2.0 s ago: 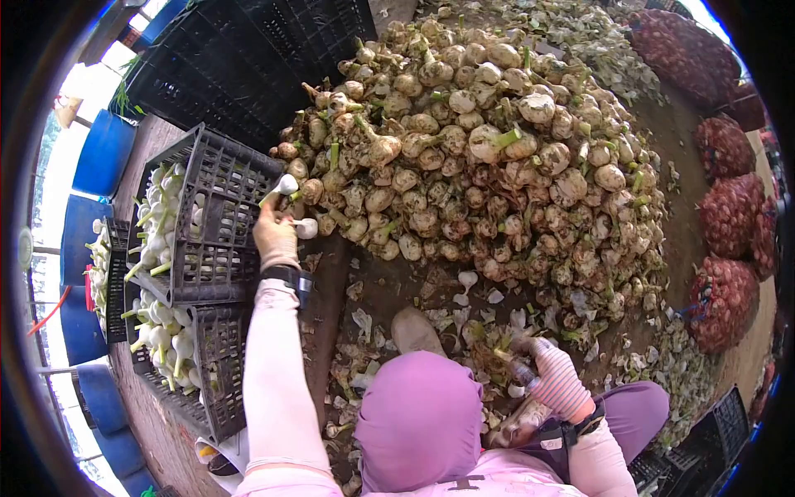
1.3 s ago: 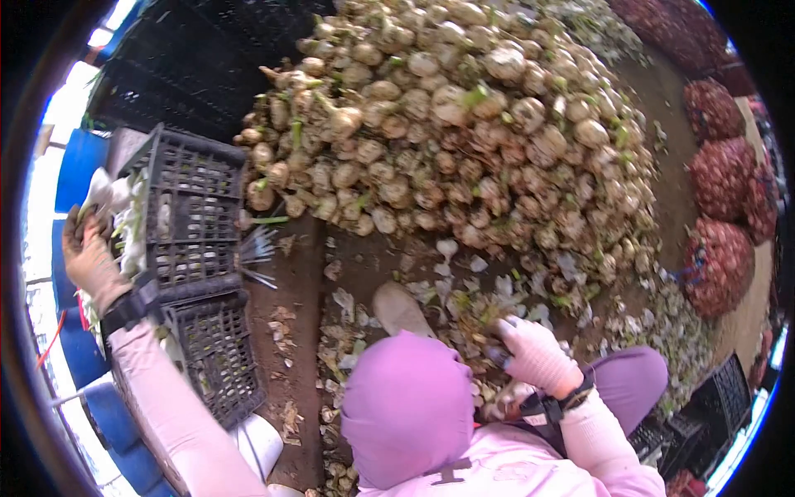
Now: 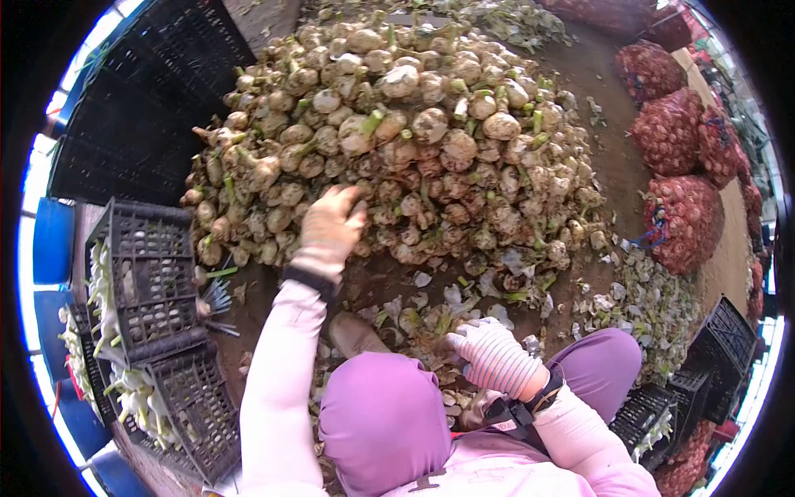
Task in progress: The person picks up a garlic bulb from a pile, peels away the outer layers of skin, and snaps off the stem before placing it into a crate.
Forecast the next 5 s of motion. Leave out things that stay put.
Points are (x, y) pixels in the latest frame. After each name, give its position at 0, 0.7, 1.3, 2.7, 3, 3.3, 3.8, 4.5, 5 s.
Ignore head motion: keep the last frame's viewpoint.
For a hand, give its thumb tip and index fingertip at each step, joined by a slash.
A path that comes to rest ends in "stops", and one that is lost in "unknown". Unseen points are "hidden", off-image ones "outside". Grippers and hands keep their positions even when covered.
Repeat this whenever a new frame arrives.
garlic bulb with short green stem: hidden (392, 239) (545, 429) (487, 382) (487, 412) (406, 347) (456, 364) (452, 363) hidden
left hand: (356, 211)/(356, 189) (397, 225)/(397, 191) (518, 429)/(566, 398) (503, 383)/(490, 362) (510, 418)/(495, 394) (376, 341)/(388, 327) (421, 348)/(455, 347) (420, 357)/(429, 347) (262, 250)/(272, 232)
right hand: (463, 362)/(454, 346) (514, 351)/(496, 348) (598, 401)/(548, 426) (498, 364)/(482, 351) (489, 353)/(476, 348) (536, 417)/(521, 408) (484, 370)/(489, 354) (503, 346)/(501, 323) (475, 404)/(468, 385)

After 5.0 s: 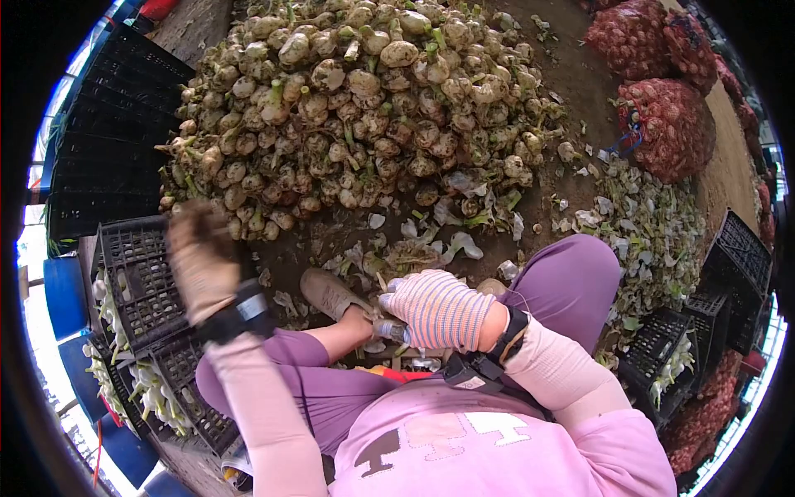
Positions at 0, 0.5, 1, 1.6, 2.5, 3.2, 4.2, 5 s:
garlic bulb with green stem: hidden (340, 197) (384, 263) (376, 283) (370, 301) (348, 266) (314, 267) hidden
left hand: (187, 215)/(196, 201) (357, 200)/(342, 186) (390, 286)/(383, 221) (413, 299)/(356, 229) (357, 293)/(364, 279) (328, 267)/(340, 255) (264, 273)/(275, 250) (356, 175)/(342, 143)
right hand: (406, 330)/(397, 309) (413, 255)/(396, 225) (393, 242)/(380, 251) (409, 254)/(383, 241) (405, 238)/(399, 223) (371, 278)/(367, 252) (367, 244)/(363, 234) (386, 255)/(404, 239)

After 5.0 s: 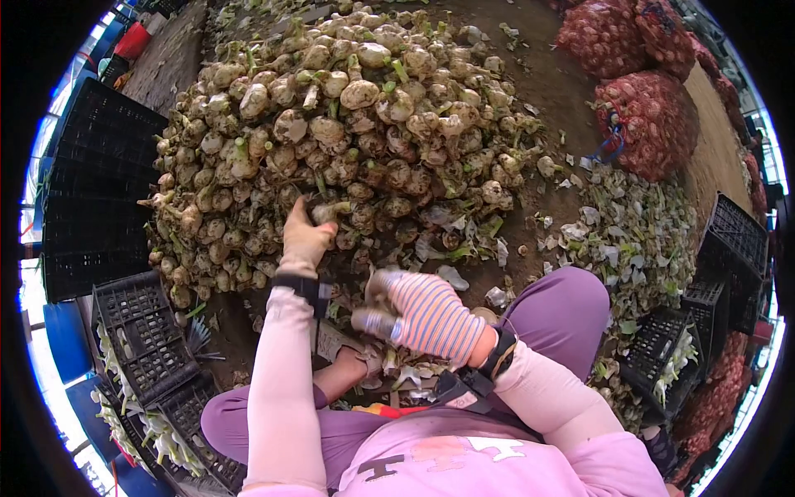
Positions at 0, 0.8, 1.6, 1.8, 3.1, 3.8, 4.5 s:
garlic bulb with pale green stem: (322, 215) (361, 382) (332, 387) (355, 369) (321, 357) (318, 376) (324, 352)
left hand: (330, 227)/(313, 195) (371, 387)/(352, 348) (309, 388)/(335, 338) (370, 371)/(308, 331) (314, 367)/(314, 335) (277, 374)/(287, 341) (296, 353)/(304, 337)
right hand: (360, 323)/(378, 300) (378, 361)/(367, 364) (371, 378)/(356, 360) (378, 344)/(362, 336) (378, 347)/(363, 285) (367, 381)/(343, 364) (346, 355)/(337, 328)

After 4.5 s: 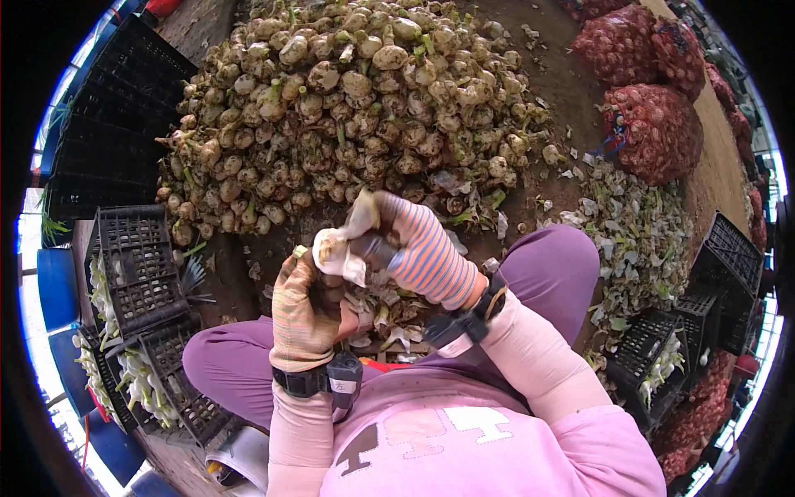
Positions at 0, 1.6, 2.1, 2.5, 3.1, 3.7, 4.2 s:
garlic bulb with ragged dry husk: hidden hidden (316, 157) (355, 224) (352, 255) (337, 267) (371, 259)
left hand: (301, 255)/(313, 242) (232, 188)/(228, 166) (311, 149)/(313, 145) (374, 254)/(340, 191) (368, 293)/(356, 226) (296, 230)/(365, 226) (348, 248)/(345, 241)
right hand: (356, 247)/(352, 218) (358, 251)/(367, 235) (376, 213)/(367, 216) (373, 193)/(364, 230) (381, 237)/(370, 266) (381, 239)/(358, 229) (391, 218)/(379, 206)

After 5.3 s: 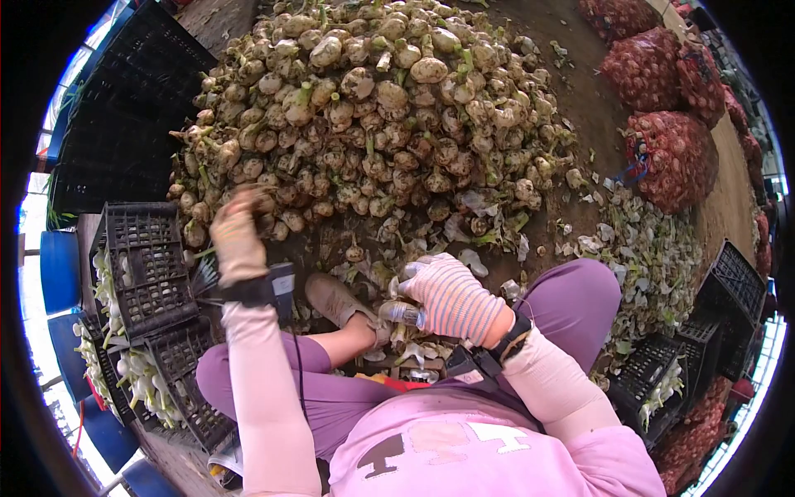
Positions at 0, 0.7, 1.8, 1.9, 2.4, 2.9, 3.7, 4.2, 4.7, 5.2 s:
garlic bulb with thick green stem: hidden (357, 194) (397, 313) (398, 302) (374, 301) (393, 278) (379, 295) (368, 285) (387, 313) (345, 307)
left hand: (251, 202)/(250, 191) (352, 219)/(345, 165) (418, 328)/(397, 261) (420, 320)/(392, 257) (356, 297)/(375, 242) (399, 286)/(398, 243) (361, 289)/(360, 242) (336, 286)/(357, 247) (360, 311)/(366, 269) (323, 331)/(292, 282)
right hand: (400, 315)/(413, 294) (421, 242)/(404, 250) (437, 305)/(415, 311) (430, 287)/(410, 282) (422, 298)/(402, 288) (417, 291)/(400, 284) (412, 295)/(396, 261) (414, 307)/(413, 247) (478, 280)/(439, 241) (424, 280)/(417, 233)

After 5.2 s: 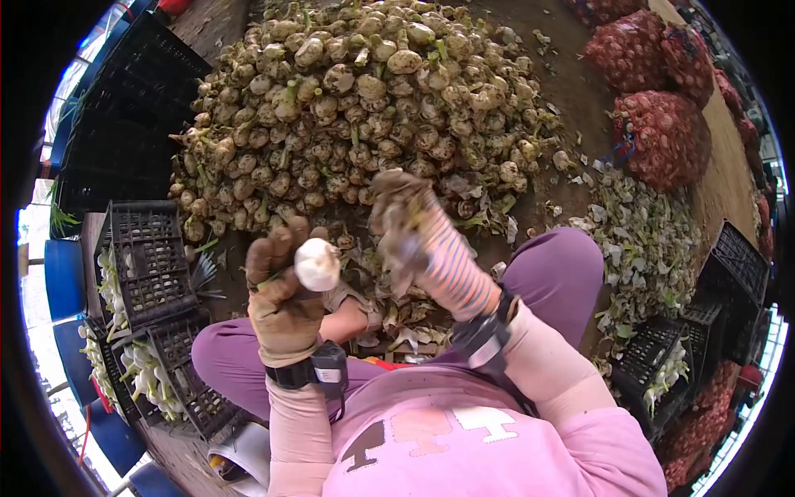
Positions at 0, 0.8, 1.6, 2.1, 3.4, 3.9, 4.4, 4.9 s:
garlic bulb with thick green stem: (317, 265) (117, 346) hidden hidden hidden hidden hidden hidden
garlic bulb with long stem: hidden hidden (259, 180) (378, 226) (353, 264) (242, 263) (286, 265) (328, 258)
left hand: (298, 289)/(269, 240) (124, 362)/(124, 338) (276, 168)/(259, 172) (393, 250)/(382, 191) (335, 243)/(354, 225) (206, 258)/(236, 227) (247, 262)/(275, 236) (301, 249)/(327, 228)
right hand: (389, 238)/(381, 194) (357, 280)/(352, 266) (367, 246)/(366, 226) (390, 199)/(376, 213) (390, 245)/(374, 242) (437, 221)/(415, 199) (339, 299)/(343, 287) (352, 269)/(348, 279)

